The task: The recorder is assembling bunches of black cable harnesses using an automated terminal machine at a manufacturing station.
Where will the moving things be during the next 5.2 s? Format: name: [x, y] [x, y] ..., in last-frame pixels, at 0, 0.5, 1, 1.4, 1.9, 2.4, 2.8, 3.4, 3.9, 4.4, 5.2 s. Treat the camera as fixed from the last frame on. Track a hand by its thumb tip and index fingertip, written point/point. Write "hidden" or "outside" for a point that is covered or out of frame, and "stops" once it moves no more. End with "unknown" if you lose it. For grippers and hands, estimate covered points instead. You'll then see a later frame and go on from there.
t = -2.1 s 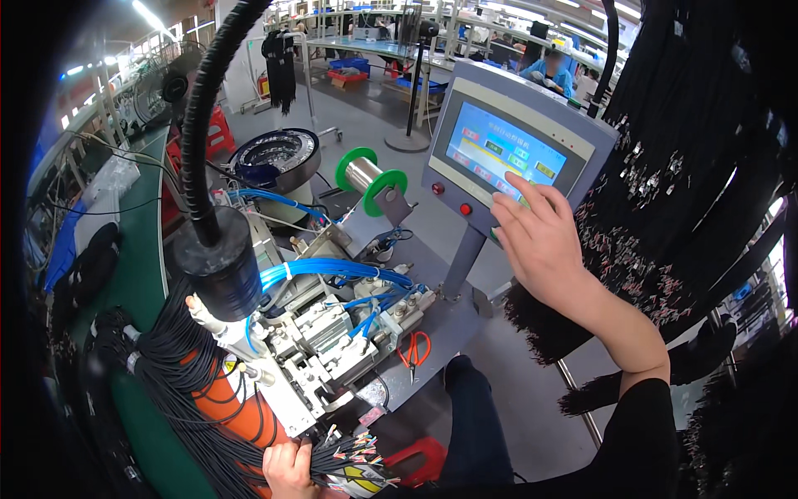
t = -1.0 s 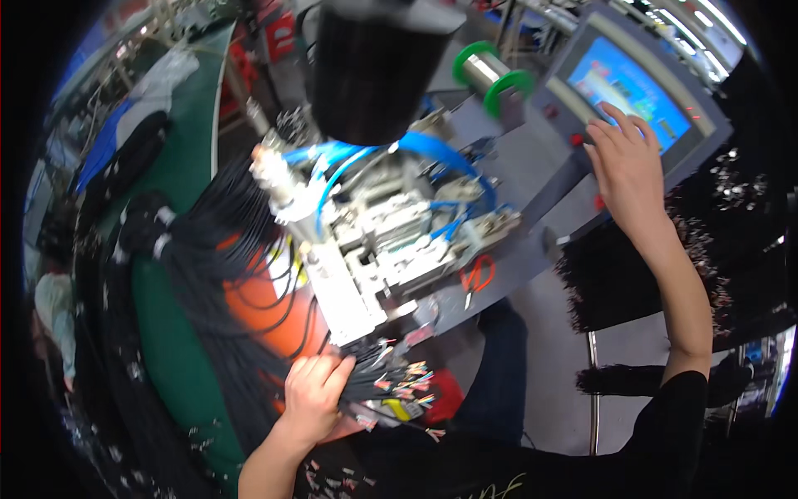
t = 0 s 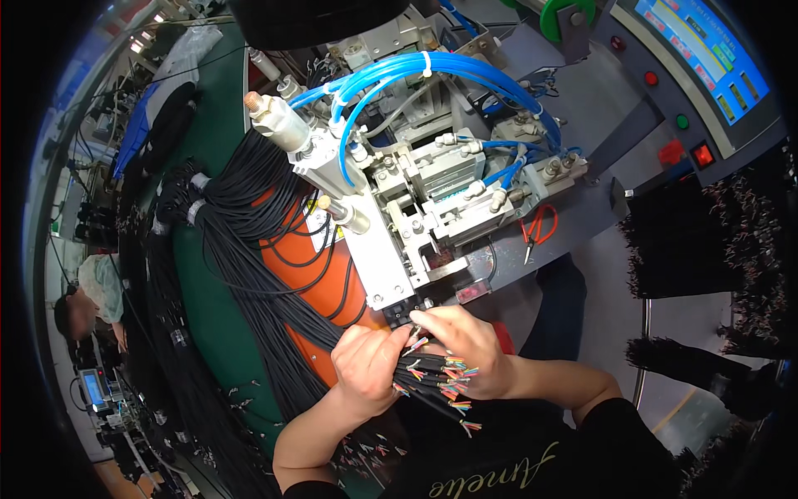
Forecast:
left hand: [413, 353]/[407, 327] [415, 353]/[412, 335] [400, 358]/[404, 334] [393, 353]/[405, 339] [423, 351]/[418, 327] [422, 356]/[412, 330] [410, 353]/[421, 314] [408, 343]/[419, 305] [412, 342]/[424, 302] [411, 342]/[421, 304] [413, 335]/[422, 303]
right hand: [425, 334]/[417, 314] [432, 326]/[412, 319] [427, 330]/[410, 323] [428, 328]/[414, 321] [438, 309]/[436, 307] [429, 320]/[427, 315] [440, 316]/[446, 311] [439, 309]/[440, 301] [438, 306]/[449, 303] [439, 309]/[447, 306] [437, 299]/[436, 288]

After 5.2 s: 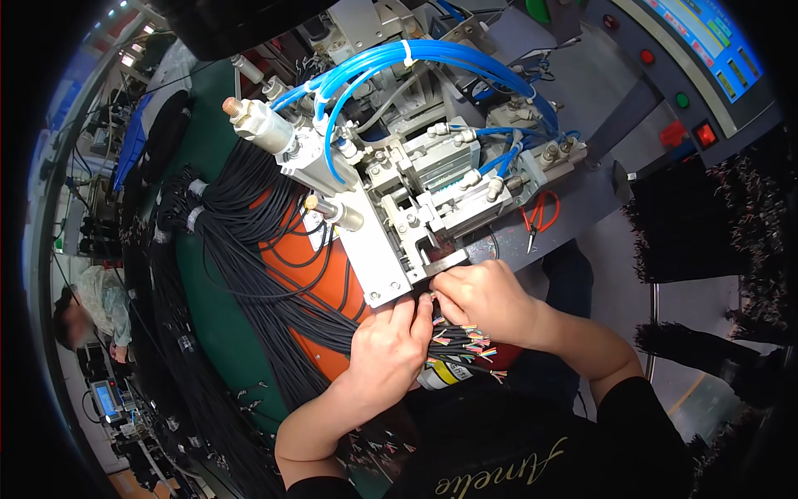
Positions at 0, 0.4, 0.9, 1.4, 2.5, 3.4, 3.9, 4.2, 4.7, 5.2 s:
bundle of black cables with colored wire ends: [274, 302] [273, 301] [265, 307] [265, 310] [268, 304] [271, 306] [274, 308] [273, 304] [275, 307] [260, 292]
left hand: [417, 332]/[424, 299] [411, 336]/[420, 302] [387, 346]/[386, 313] [408, 362]/[402, 329] [428, 350]/[417, 328] [416, 351]/[418, 309] [422, 358]/[426, 310] [424, 360]/[428, 312] [417, 348]/[426, 306] [404, 346]/[419, 312]
right hand: [439, 294]/[438, 283] [434, 295]/[437, 294] [442, 299]/[442, 294] [427, 331]/[411, 318] [437, 322]/[419, 313] [444, 306]/[448, 303] [444, 309]/[445, 303] [444, 310]/[446, 306] [447, 306]/[451, 301] [433, 302]/[438, 299]

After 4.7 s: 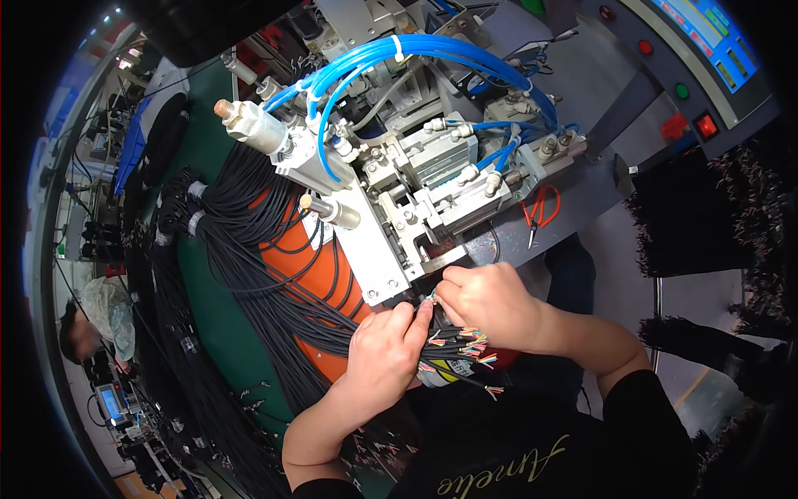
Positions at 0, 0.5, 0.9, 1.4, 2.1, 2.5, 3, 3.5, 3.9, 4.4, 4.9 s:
bundle of black cables with colored wire ends: [274, 306] [260, 291] [265, 290] [270, 296] [251, 262] [255, 269] [257, 268] [250, 278] [263, 301] [267, 306] [265, 308]
left hand: [417, 345]/[426, 303] [405, 343]/[420, 308] [383, 350]/[385, 316] [412, 364]/[389, 335] [412, 338]/[406, 314] [425, 348]/[410, 318] [434, 346]/[418, 315] [424, 360]/[411, 327] [430, 354]/[414, 318] [430, 352]/[419, 326] [432, 349]/[418, 328]
right hand: [448, 303]/[451, 297] [433, 299]/[439, 296] [434, 300]/[436, 294] [428, 337]/[415, 322] [715, 74]/[708, 37] [692, 43]/[686, 17] [664, 37]/[649, 7] [629, 71]/[619, 42] [448, 317]/[432, 307] [428, 325]/[418, 314] [432, 313]/[415, 312]

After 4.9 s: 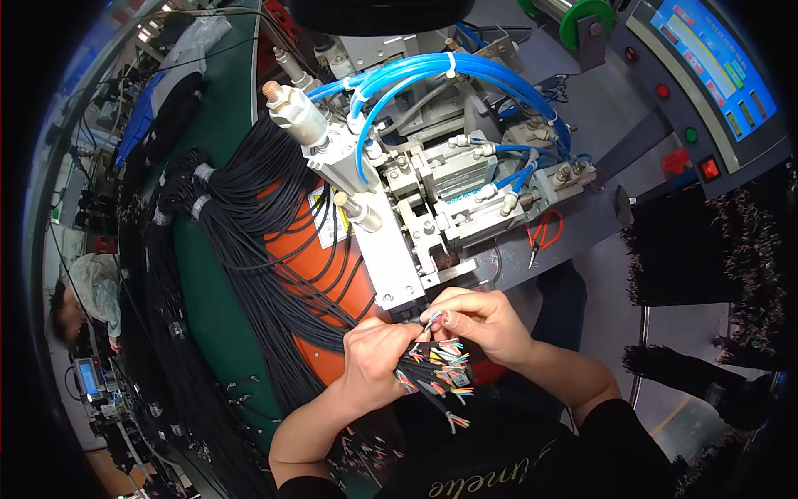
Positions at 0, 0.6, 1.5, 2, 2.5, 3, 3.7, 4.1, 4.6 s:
bundle of black cables with colored wire ends: [269, 299] [270, 298] [272, 302] [273, 303] [271, 302] [259, 277] [267, 273] [265, 291] [263, 303]
left hand: [433, 355]/[423, 333] [410, 341]/[413, 341] [417, 349]/[425, 314] [415, 344]/[429, 312] [419, 342]/[432, 309] [392, 354]/[395, 326] [390, 344]/[400, 321] [417, 367]/[408, 336] [420, 363]/[407, 330]
right hand: [438, 320]/[421, 318] [437, 324]/[419, 320] [449, 320]/[456, 317] [449, 317]/[455, 310] [447, 307]/[452, 303] [444, 310]/[444, 301] [711, 94]/[706, 60] [505, 295]/[495, 278] [436, 324]/[424, 312]

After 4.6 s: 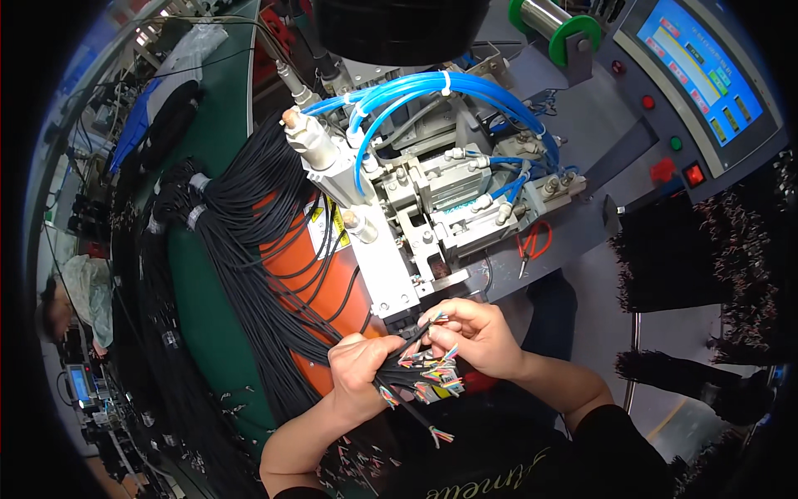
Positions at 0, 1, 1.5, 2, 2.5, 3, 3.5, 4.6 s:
left hand: [415, 372]/[402, 339] [422, 360]/[427, 333] [425, 356]/[420, 332] [427, 364]/[420, 336] [423, 357]/[421, 338] [417, 361]/[421, 338] [412, 363]/[419, 323] [417, 348]/[416, 329]
right hand: [431, 333]/[419, 321] [437, 330]/[427, 320] [430, 341]/[420, 322] [438, 335]/[421, 326] [435, 327]/[422, 320] [441, 326]/[445, 322] [443, 322]/[445, 318] [441, 324]/[443, 316]

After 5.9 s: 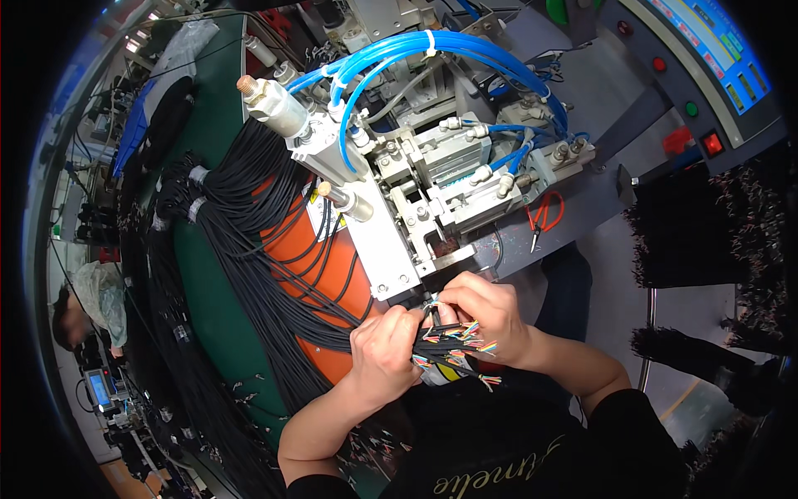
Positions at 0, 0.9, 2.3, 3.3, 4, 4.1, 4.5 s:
left hand: [428, 332]/[420, 318] [419, 341]/[434, 301] [420, 354]/[409, 312] [424, 343]/[417, 324] [412, 339]/[413, 329] [415, 342]/[417, 327] [420, 343]/[427, 305]
right hand: [441, 304]/[444, 296] [449, 299]/[450, 287] [434, 312]/[422, 301] [440, 312]/[420, 307] [438, 310]/[429, 303] [441, 311]/[437, 304] [447, 306]/[454, 300]

